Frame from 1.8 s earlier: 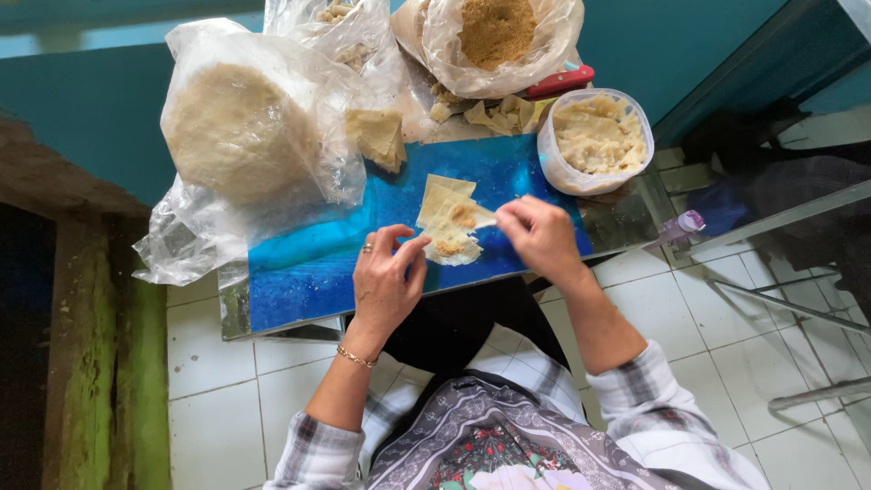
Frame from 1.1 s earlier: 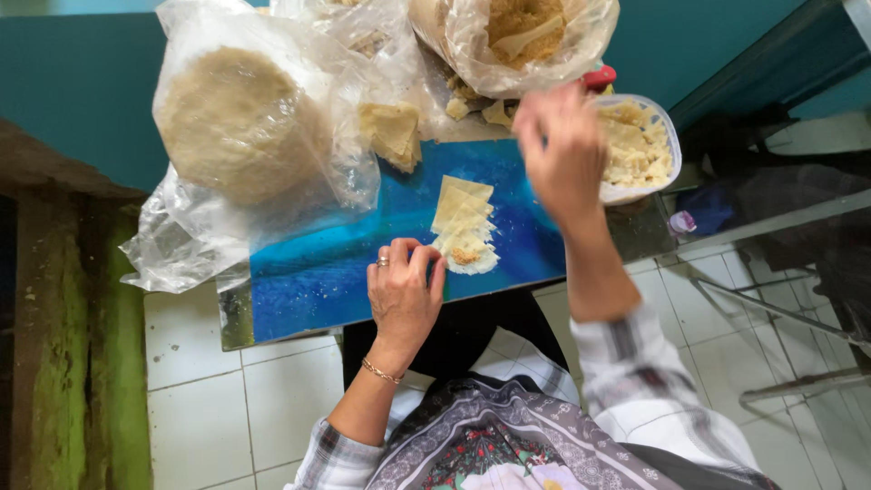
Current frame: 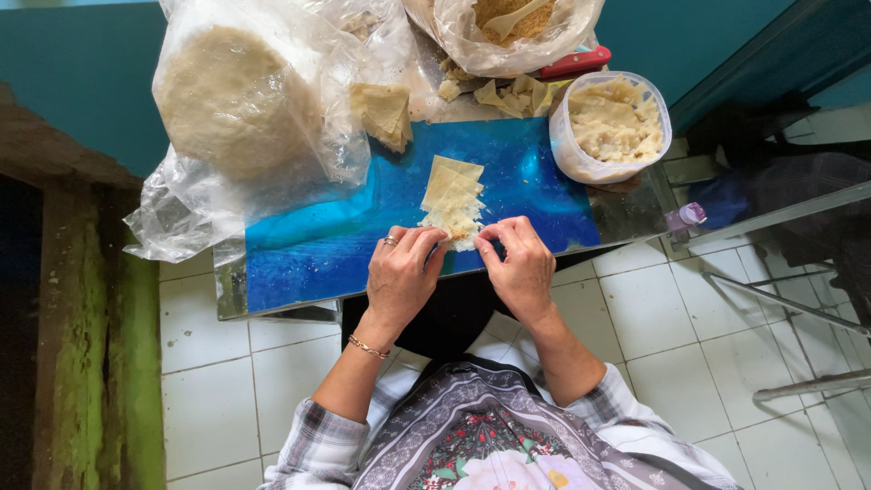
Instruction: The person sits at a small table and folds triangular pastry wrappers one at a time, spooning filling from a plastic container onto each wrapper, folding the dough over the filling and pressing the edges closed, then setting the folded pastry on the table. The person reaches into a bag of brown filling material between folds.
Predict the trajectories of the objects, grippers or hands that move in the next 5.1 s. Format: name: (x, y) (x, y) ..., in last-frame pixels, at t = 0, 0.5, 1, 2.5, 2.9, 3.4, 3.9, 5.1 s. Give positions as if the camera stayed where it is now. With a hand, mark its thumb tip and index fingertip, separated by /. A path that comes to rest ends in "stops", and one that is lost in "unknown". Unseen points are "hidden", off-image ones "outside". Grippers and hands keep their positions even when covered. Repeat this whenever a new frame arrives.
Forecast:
left hand: (445, 246)/(442, 237) (450, 252)/(447, 238) (450, 250)/(446, 244) (455, 269)/(452, 255) (454, 256)/(450, 256) (453, 248)/(444, 242) (457, 260)/(454, 258) (452, 252)/(448, 248)
right hand: (478, 239)/(486, 237) (465, 241)/(466, 230) (482, 238)/(492, 235) (464, 262)/(462, 251) (463, 261)/(466, 255) (465, 253)/(463, 245) (468, 254)/(474, 245) (470, 254)/(474, 253)

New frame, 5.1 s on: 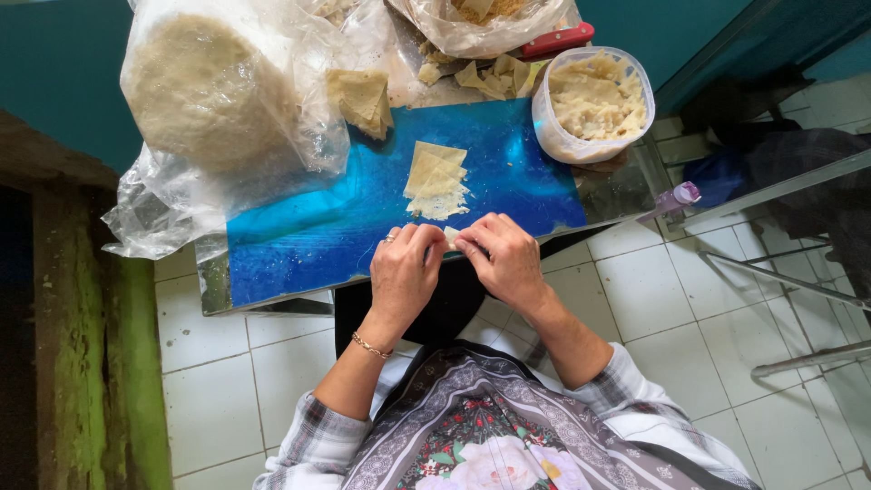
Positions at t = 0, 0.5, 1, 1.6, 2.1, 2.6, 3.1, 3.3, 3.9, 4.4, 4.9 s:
triangular pastry wrapper: (452, 237) (453, 236) (448, 229) (428, 108) hidden hidden hidden hidden hidden hidden hidden
triangular pastry wrapper: hidden hidden hidden hidden hidden (442, 207) (438, 197) (436, 217) (429, 235) stops
left hand: (442, 240)/(437, 236) (449, 243)/(443, 239) (446, 241)/(442, 224) (356, 202)/(352, 200) (379, 236)/(381, 220) (425, 218)/(411, 210) (432, 206)/(420, 211) (418, 224)/(406, 223) (412, 242)/(404, 241) (414, 247)/(411, 242) (419, 248)/(416, 241)
right hand: (460, 242)/(464, 240) (461, 246)/(467, 240) (461, 247)/(459, 221) (445, 116)/(443, 106) unknown

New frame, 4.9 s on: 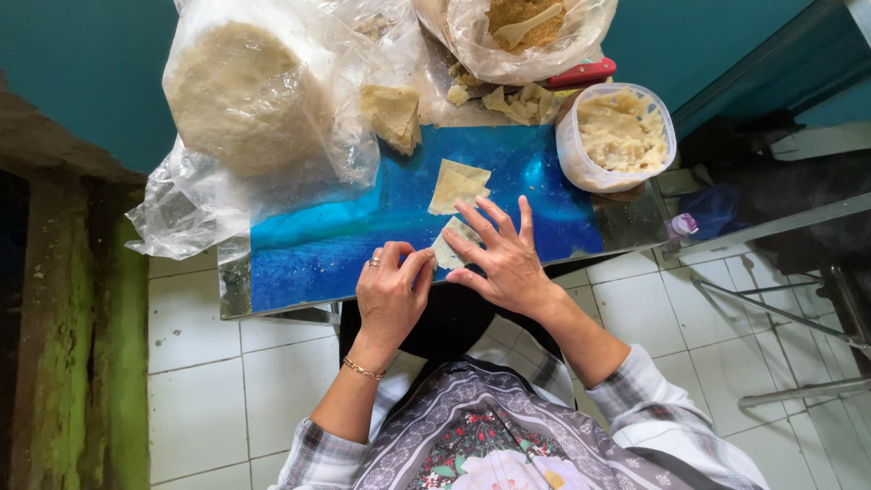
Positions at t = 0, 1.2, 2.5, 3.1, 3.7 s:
small cream plastic spoon: (524, 27) (524, 27) hidden (545, 20) (504, 41)
left hand: (431, 262)/(429, 255) (436, 280)/(430, 265) (432, 270)/(425, 261) (421, 268)/(417, 264) (414, 269)/(413, 265)
right hand: (452, 274)/(451, 235) (490, 247)/(467, 234) (531, 32)/(533, 30) (575, 9)/(576, 16) (530, 24)/(534, 34)

